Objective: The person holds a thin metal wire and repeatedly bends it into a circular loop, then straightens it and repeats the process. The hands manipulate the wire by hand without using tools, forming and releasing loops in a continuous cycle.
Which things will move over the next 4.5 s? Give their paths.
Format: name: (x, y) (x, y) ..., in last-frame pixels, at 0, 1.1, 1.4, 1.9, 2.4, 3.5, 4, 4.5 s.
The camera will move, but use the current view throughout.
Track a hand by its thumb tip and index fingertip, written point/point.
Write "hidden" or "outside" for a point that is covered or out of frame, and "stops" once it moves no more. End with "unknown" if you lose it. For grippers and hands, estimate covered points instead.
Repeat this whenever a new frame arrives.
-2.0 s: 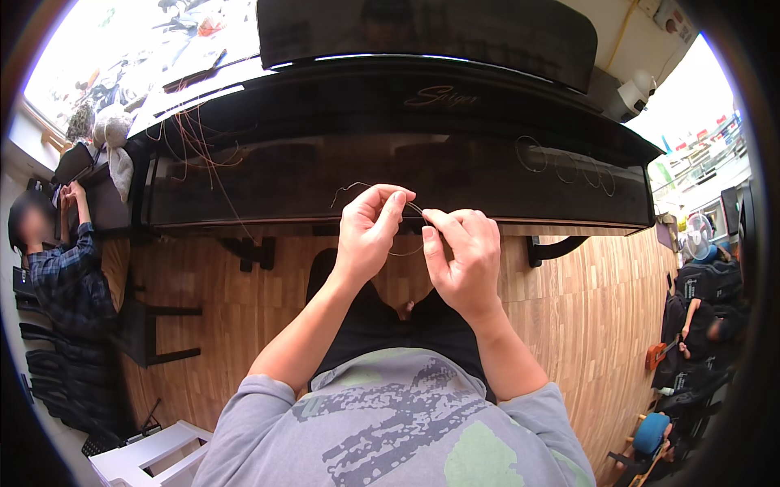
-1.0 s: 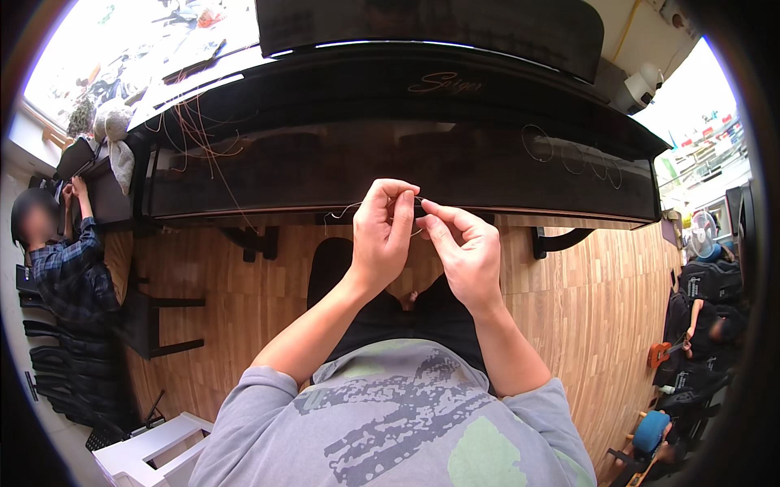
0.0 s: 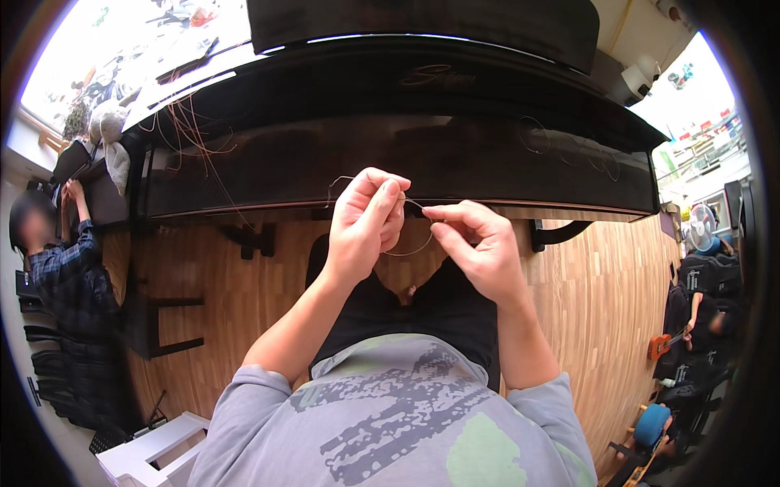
thin metal wire loop: (406, 226) (426, 255) (436, 239) (417, 231) (415, 232) (435, 207) (434, 205) (443, 205)
left hand: (392, 186)/(405, 188) (443, 251)/(448, 245) (452, 273)/(463, 262) (384, 198)/(400, 197) (390, 192)/(406, 196) (415, 228)/(376, 161) (415, 208)/(418, 173) (426, 219)/(444, 200)
right hand: (437, 228)/(429, 212) (434, 220)/(439, 222) (448, 209)/(459, 208) (448, 233)/(442, 218) (450, 235)/(438, 211) (466, 198)/(463, 184) (459, 198)/(453, 185) (466, 191)/(461, 180)

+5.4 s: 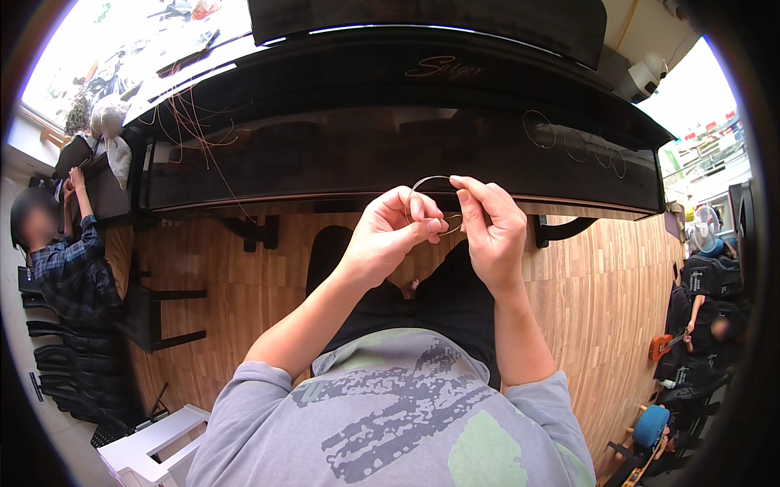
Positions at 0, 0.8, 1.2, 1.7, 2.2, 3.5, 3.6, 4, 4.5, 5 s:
thin metal wire loop: (436, 205) (434, 199) (443, 198) (446, 205) (445, 202) (425, 202) (426, 205) (427, 201) (432, 199) (410, 207)
left hand: (434, 224)/(418, 219) (423, 210)/(417, 202) (423, 218)/(424, 192) (409, 212)/(423, 196) (396, 210)/(404, 194) (394, 219)/(409, 224) (396, 225)/(408, 232) (405, 225)/(412, 204) (402, 223)/(407, 212) (409, 230)/(406, 227)
right hand: (460, 194)/(457, 178) (462, 196)/(452, 183) (472, 192)/(465, 178) (476, 193)/(466, 180) (473, 191)/(467, 178) (452, 194)/(444, 180) (455, 193)/(445, 178) (459, 190)/(451, 176) (462, 187)/(453, 175) (427, 202)/(414, 196)

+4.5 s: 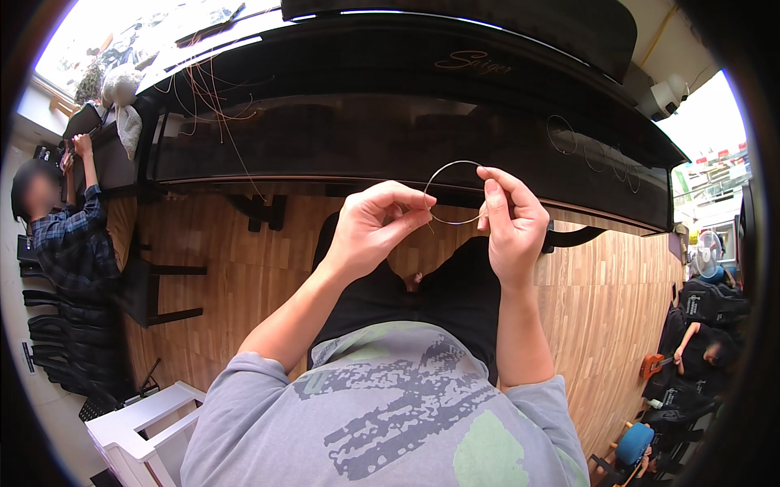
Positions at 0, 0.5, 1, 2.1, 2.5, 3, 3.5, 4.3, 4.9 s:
thin metal wire loop: (456, 192) (434, 197) (457, 191) (444, 188) (449, 190) (434, 217) (449, 188) (462, 198) (467, 195)
left hand: (423, 213)/(430, 202) (432, 221)/(430, 217) (434, 222)/(428, 205) (426, 201)/(427, 198) (433, 218)/(434, 219) (435, 249)/(438, 246) (439, 225)/(434, 211) (447, 236)/(444, 205) (457, 243)/(456, 242)
right hand: (487, 183)/(479, 170) (451, 194)/(437, 187) (481, 181)/(470, 170) (474, 188)/(478, 169) (478, 181)/(476, 165) (444, 193)/(430, 191) (486, 180)/(478, 167) (488, 183)/(489, 167) (503, 183)/(507, 166)

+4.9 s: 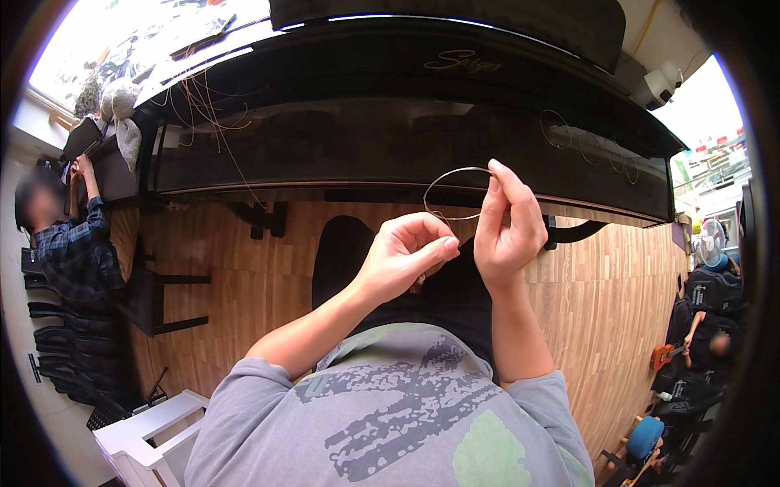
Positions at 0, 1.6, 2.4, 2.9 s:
thin metal wire loop: (458, 194) (417, 207) (438, 197) (434, 203)
left hand: (451, 242)/(450, 241) (435, 242)/(432, 238) (445, 240)/(433, 232) (438, 224)/(442, 221)
right hand: (494, 179)/(496, 162) (435, 196)/(421, 192) (468, 183)/(466, 168) (465, 191)/(472, 177)

